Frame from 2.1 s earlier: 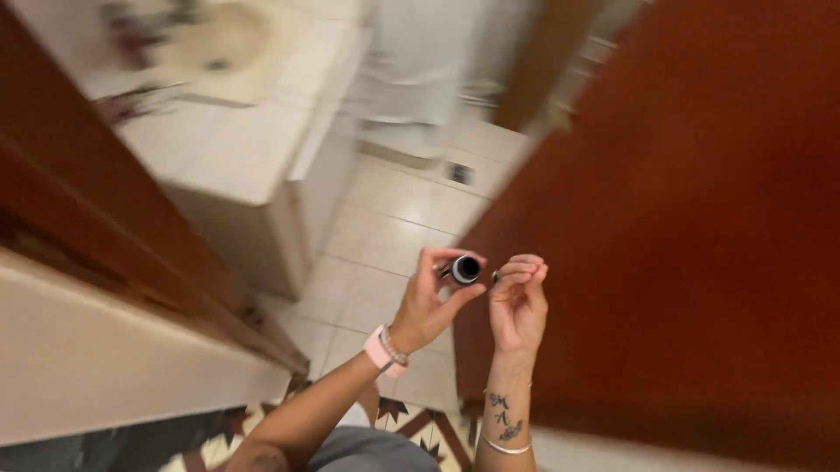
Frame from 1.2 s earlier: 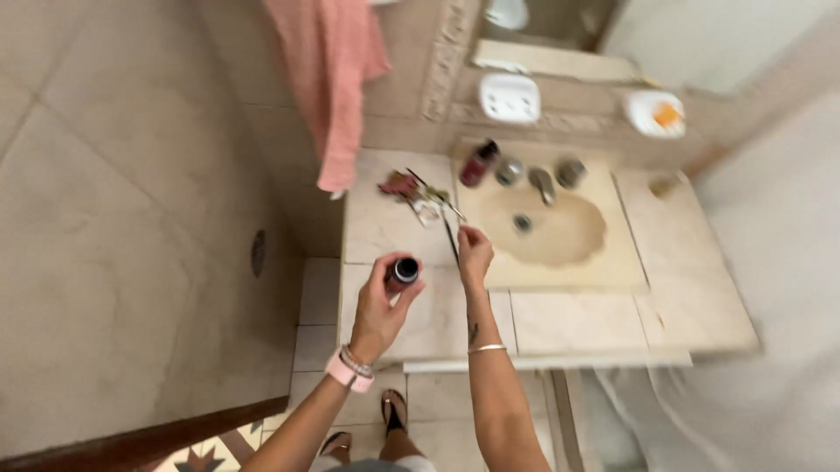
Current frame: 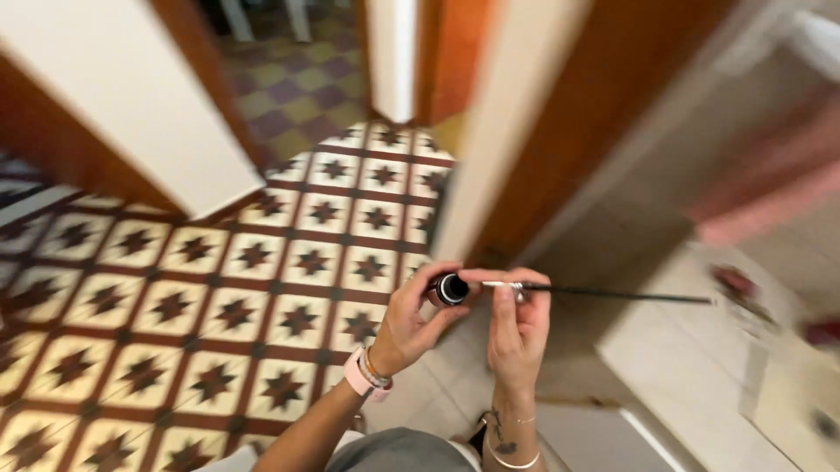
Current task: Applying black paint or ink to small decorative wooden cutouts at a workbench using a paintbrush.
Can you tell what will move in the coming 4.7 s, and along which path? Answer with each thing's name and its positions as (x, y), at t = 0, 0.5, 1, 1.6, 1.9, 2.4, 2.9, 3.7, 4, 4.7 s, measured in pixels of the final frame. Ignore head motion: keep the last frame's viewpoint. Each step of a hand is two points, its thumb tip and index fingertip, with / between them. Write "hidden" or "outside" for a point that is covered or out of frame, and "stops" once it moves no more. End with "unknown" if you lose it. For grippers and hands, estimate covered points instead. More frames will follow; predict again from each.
small black ink bottle: (448, 290) (253, 168) outside outside outside outside outside outside outside outside
thin black paintbrush: (597, 292) (357, 113) outside outside outside outside outside outside outside outside
left hand: (469, 309)/(458, 264) (276, 167)/(265, 152) outside outside outside outside outside outside outside outside
right hand: (505, 286)/(508, 281) (312, 131)/(304, 133) outside outside outside outside outside outside outside outside

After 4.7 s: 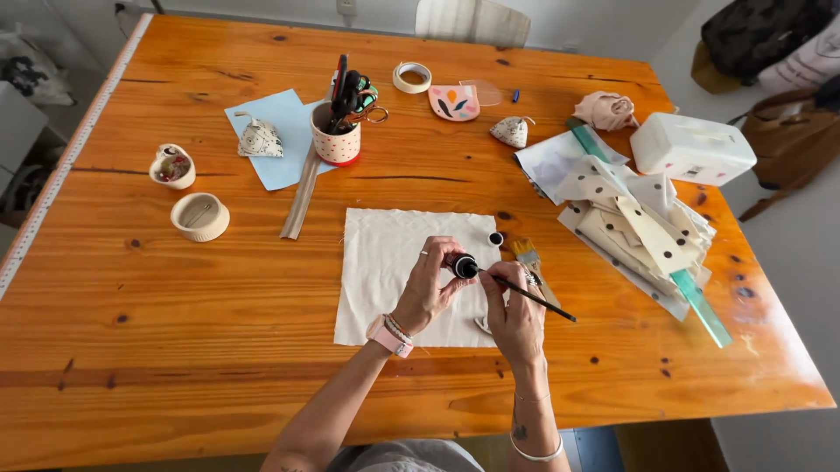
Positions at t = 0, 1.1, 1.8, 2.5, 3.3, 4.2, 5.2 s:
small black ink bottle: (462, 266) (460, 257) (465, 251) (442, 192) stops
thin black paintbrush: (525, 294) (543, 277) (568, 263) (590, 260) (602, 268) (522, 259) (510, 257)
leaf-sprig wooden cutout: (506, 284) (506, 284) (506, 284) (506, 284) hidden (448, 234) (448, 233)
left hand: (476, 277)/(461, 251) (471, 268)/(457, 244) (475, 263)/(461, 241) (452, 204)/(442, 183) (512, 278)/(506, 251) (433, 227)/(452, 221) (434, 227)/(452, 221)
right hand: (480, 273)/(488, 276) (503, 264)/(507, 267) (537, 245)/(530, 258) (571, 241)/(563, 251) (588, 251)/(582, 255) (496, 232)/(490, 227) (485, 227)/(478, 221)

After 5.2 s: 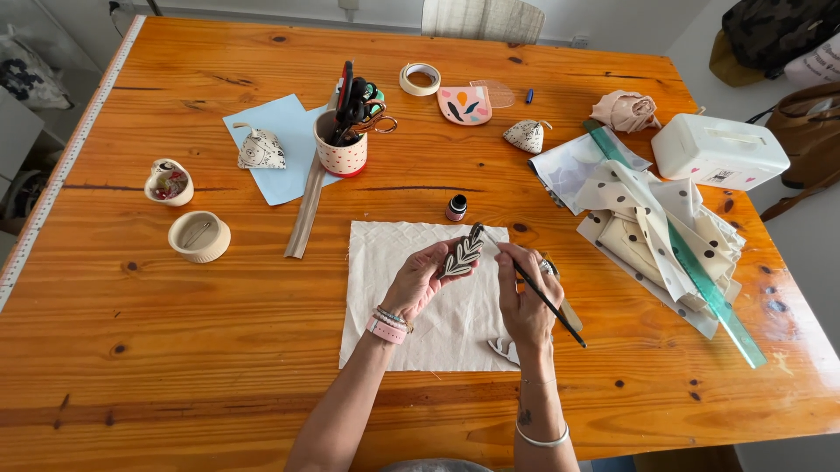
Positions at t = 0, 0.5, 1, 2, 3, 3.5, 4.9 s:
thin black paintbrush: (533, 286) (531, 286) (538, 280) (536, 277) (536, 275) (535, 276) (562, 258)
right hand: (505, 252)/(497, 245) (497, 257)/(490, 252) (502, 249)/(494, 245) (504, 247)/(496, 243) (504, 242)/(496, 238) (497, 250)/(491, 248) (528, 231)/(515, 230)

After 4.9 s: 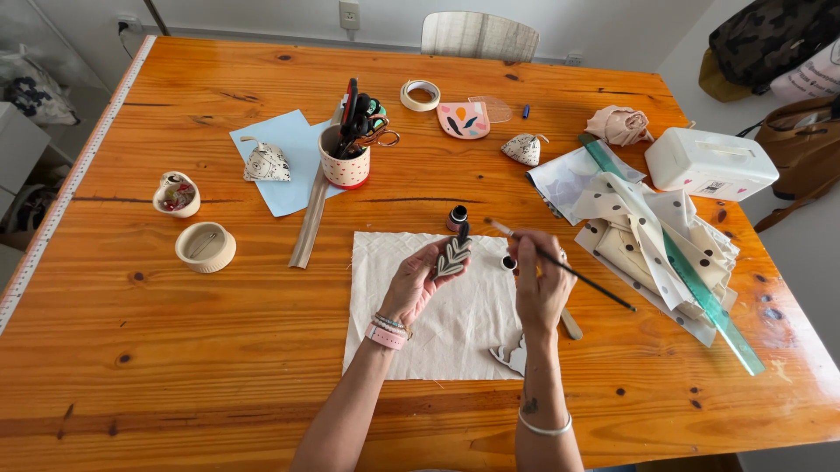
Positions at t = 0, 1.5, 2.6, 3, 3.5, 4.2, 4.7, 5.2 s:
thin black paintbrush: (560, 265) (576, 241) (534, 224) (546, 227) (520, 255) stops
leaf-sprig wooden cutout: (453, 253) (441, 249) (430, 241) (434, 242) (439, 244) stops
left hand: (435, 246)/(454, 236) (431, 250)/(436, 233) (421, 240)/(427, 229) (424, 243)/(431, 231) (430, 244)/(437, 234) stops
right hand: (527, 239)/(514, 238) (552, 235)/(545, 239) (510, 215)/(505, 214) (525, 214)/(516, 218) (490, 238)/(482, 237) stops

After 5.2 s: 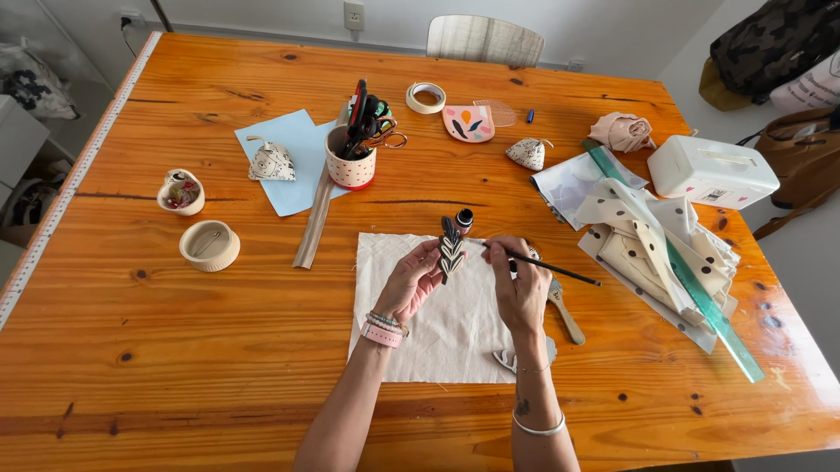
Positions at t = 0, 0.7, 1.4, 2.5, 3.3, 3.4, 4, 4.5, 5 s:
thin black paintbrush: (529, 260) (527, 258) (518, 266) (516, 257) (515, 254) (511, 258) (510, 252) (511, 253) (517, 259)
right hand: (496, 245)/(486, 245) (495, 240)/(485, 240) (480, 251)/(474, 254) (479, 246)/(473, 248) (478, 246)/(473, 249) (469, 244)/(465, 247) (475, 246)/(470, 250) (477, 249)/(472, 255) (479, 253)/(473, 257)

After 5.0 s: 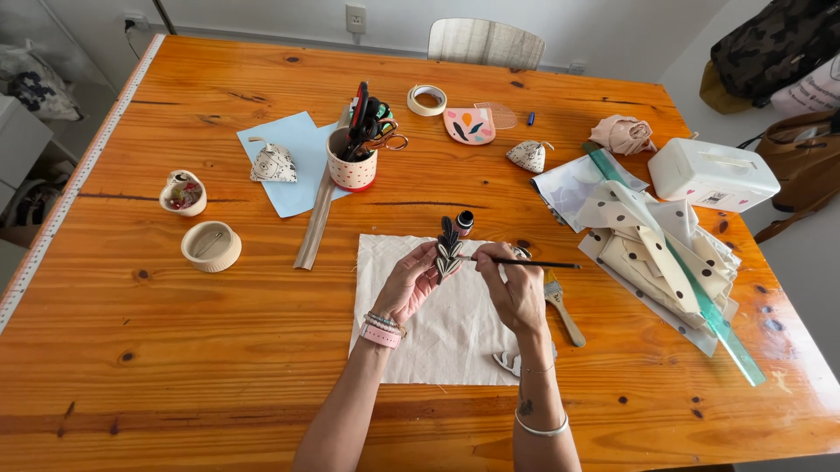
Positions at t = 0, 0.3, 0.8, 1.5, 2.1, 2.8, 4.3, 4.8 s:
thin black paintbrush: (517, 261) (515, 275) (510, 278) (532, 255) (542, 249) (546, 250) (564, 259) (528, 268)
leaf-sprig wooden cutout: (448, 249) (446, 248) (447, 247) (455, 241) (454, 240) (452, 241) (469, 248) (471, 249)
left hand: (433, 250)/(442, 243) (436, 247)/(445, 239) (437, 247)/(446, 239) (444, 258)/(451, 240) (443, 258)/(449, 240) (442, 254)/(439, 239) (457, 261)/(458, 246) (459, 263)/(461, 249)
right hand: (479, 255)/(474, 258) (477, 263)/(471, 264) (473, 266)/(468, 266) (498, 244)/(487, 251) (511, 239)/(502, 245) (526, 252)/(527, 257) (536, 249)/(524, 255) (504, 259)/(500, 260)

